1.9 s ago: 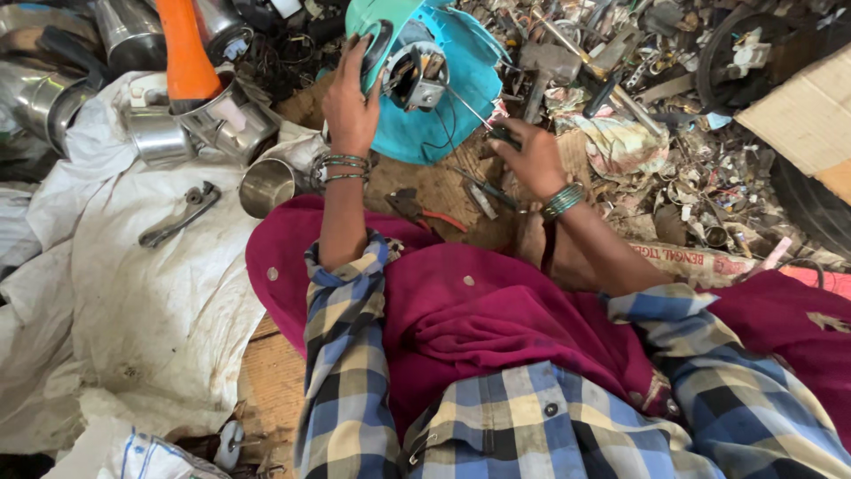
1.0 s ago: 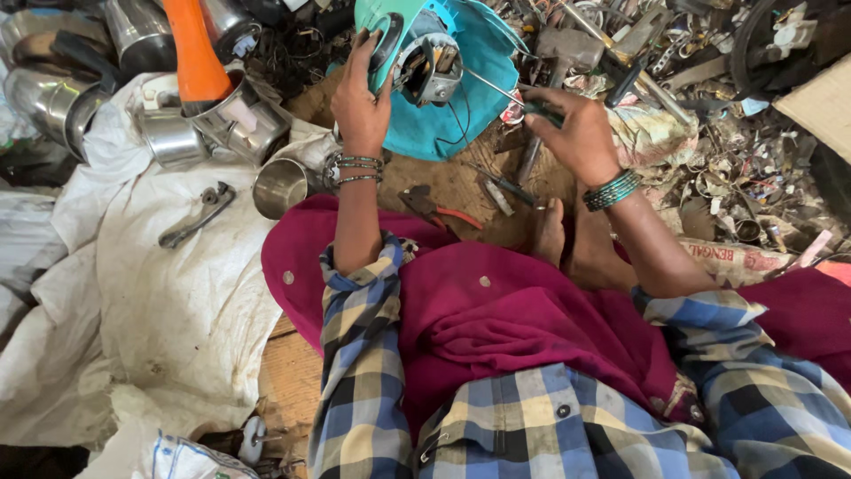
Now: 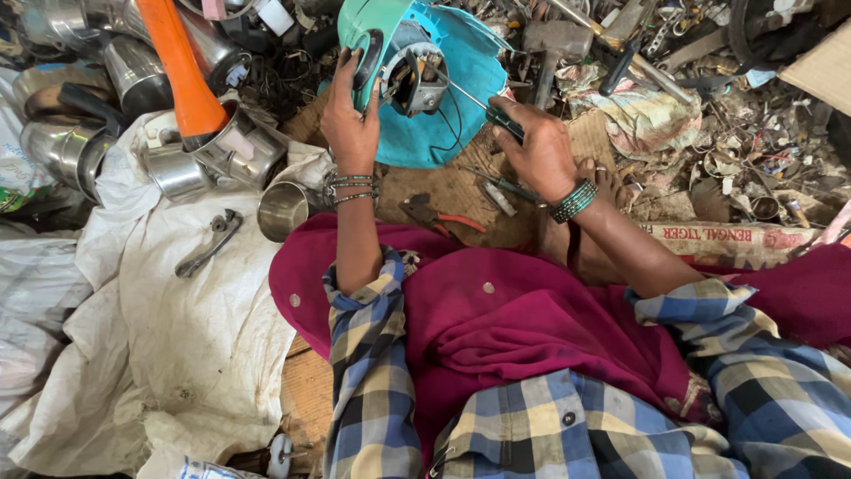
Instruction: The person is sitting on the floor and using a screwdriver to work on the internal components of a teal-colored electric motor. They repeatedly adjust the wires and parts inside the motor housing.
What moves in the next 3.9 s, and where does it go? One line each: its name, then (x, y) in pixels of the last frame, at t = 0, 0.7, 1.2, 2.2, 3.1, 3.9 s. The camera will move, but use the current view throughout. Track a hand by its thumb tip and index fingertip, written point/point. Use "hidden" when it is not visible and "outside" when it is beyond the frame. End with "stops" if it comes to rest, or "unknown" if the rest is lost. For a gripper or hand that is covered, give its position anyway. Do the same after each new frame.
left hand: (377, 81)/(357, 53) (372, 92)/(353, 53) (372, 93)/(353, 53) (370, 99)/(357, 55) (371, 101)/(361, 55) (355, 98)/(342, 59)
right hand: (496, 132)/(494, 96) (501, 133)/(490, 99) (499, 134)/(484, 102) (487, 115)/(478, 108) (474, 118)/(469, 98) (504, 125)/(508, 105)

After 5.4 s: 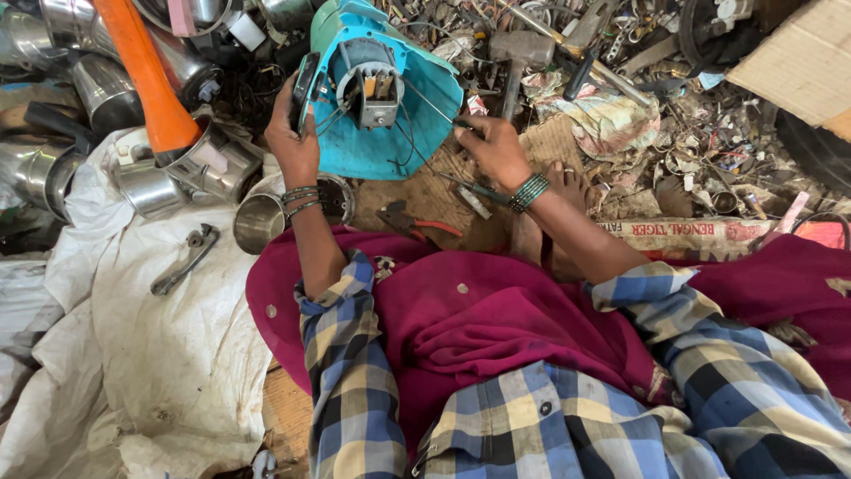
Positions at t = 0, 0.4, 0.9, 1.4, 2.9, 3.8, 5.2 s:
teal motor housing with motor: (378, 90) (380, 92) (381, 93) (383, 92) (400, 96) (406, 91) (399, 84)
green-handled screwdriver: (449, 121) (450, 121) (450, 122) (440, 127) (461, 153) (452, 120) (545, 131)
left hand: (311, 104)/(296, 75) (312, 105)/(296, 74) (314, 106)/(298, 74) (317, 109)/(303, 73) (354, 115)/(337, 75) (389, 156)/(360, 170) (386, 103)/(386, 101)
right hand: (458, 132)/(458, 121) (457, 134)/(459, 119) (453, 139)/(458, 123) (439, 144)/(437, 117) (487, 153)/(483, 132) (463, 124)/(461, 98) (565, 135)/(560, 123)

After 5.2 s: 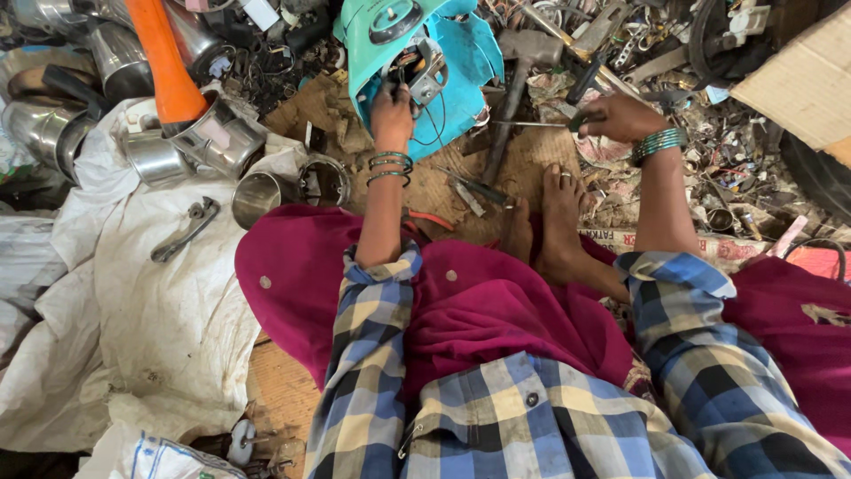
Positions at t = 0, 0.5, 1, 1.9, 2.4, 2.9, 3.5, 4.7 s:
teal motor housing with motor: (419, 67) (421, 68) (417, 60) (435, 62) stops
green-handled screwdriver: (561, 125) (544, 155) stops
left hand: (404, 85)/(405, 84) (425, 110)/(425, 109) (423, 124)/(412, 115) (413, 41)/(417, 3) (404, 33)/(396, 10) (415, 47)/(415, 7) (427, 113)/(424, 98) (428, 103)/(436, 99)
right hand: (581, 133)/(576, 121) (558, 121)/(560, 109) (432, 126)/(409, 103) (467, 49)/(453, 56) (422, 92)/(416, 110) (455, 96)/(444, 107) (482, 95)/(473, 101) (509, 56)/(504, 45)

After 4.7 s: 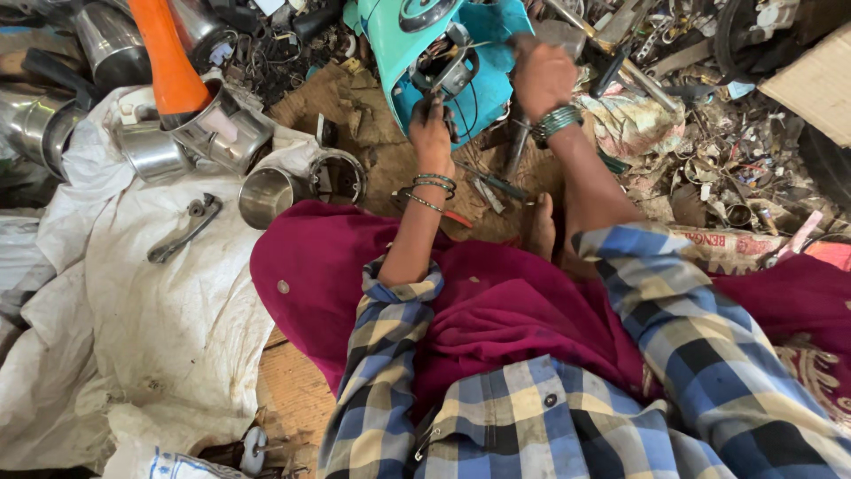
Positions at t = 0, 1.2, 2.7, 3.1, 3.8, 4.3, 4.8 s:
teal motor housing with motor: (445, 60) (437, 63) (431, 68) (430, 68) (436, 68) (432, 71) (439, 66)
left hand: (435, 98)/(443, 95) (437, 111)/(441, 105) (451, 120)/(448, 121) (430, 112)/(434, 115) (434, 115)/(429, 102) (443, 111)/(443, 105) (443, 110)/(445, 110)
right hand: (518, 52)/(513, 40) (452, 74)/(472, 42) (457, 95)/(464, 87) (474, 104)/(465, 99) (457, 118)/(461, 123) (450, 140)/(458, 143) (472, 104)/(473, 109)

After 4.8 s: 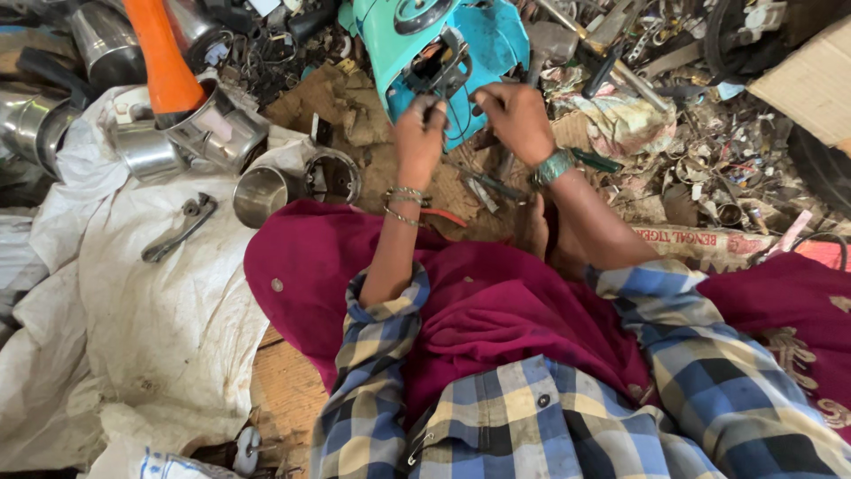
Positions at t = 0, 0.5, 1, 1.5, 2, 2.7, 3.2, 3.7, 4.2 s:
teal motor housing with motor: (441, 61) (445, 57) (435, 69) (429, 70) (422, 60) stops
green-handled screwdriver: (580, 154) (580, 154) (580, 154) (580, 154) (538, 114) (530, 115) (522, 116) (517, 118) (515, 121)
left hand: (444, 107)/(445, 106) (481, 137)/(478, 129) (372, 88)/(368, 68) (418, 109)/(417, 91) (411, 79)/(404, 79) (407, 63)/(398, 63) (398, 62)/(399, 61) (392, 51)/(408, 73) (396, 58)/(406, 67)
right hand: (473, 101)/(474, 106) (468, 90)/(465, 81) (511, 106)/(508, 98) (511, 120)/(510, 112) (512, 134)/(514, 124) (512, 136)/(514, 129) stops

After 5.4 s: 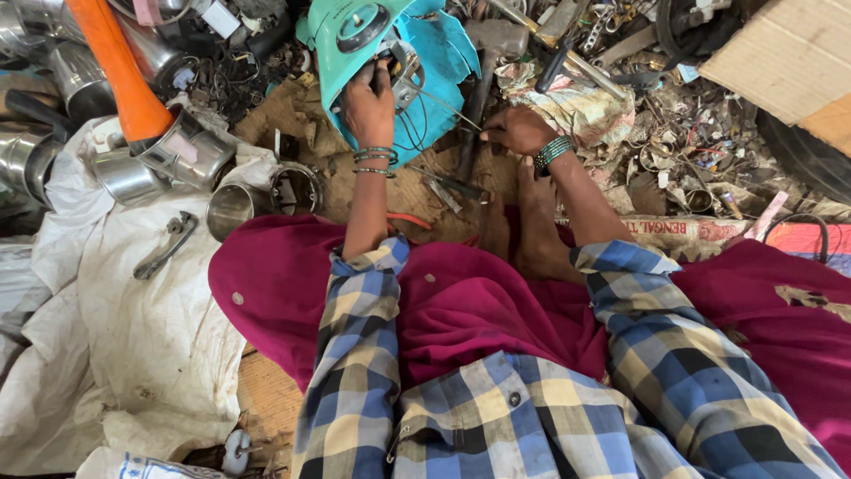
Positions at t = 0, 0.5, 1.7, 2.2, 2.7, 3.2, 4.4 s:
green-handled screwdriver: (475, 126) (475, 126) (477, 127) (523, 149) (517, 126) (447, 89) (426, 78)
right hand: (483, 137)/(488, 132) (482, 135)/(486, 132) (482, 136)/(489, 134) (524, 124)/(525, 121) (530, 139)/(528, 136) (461, 100)/(443, 82) (450, 107)/(440, 95)

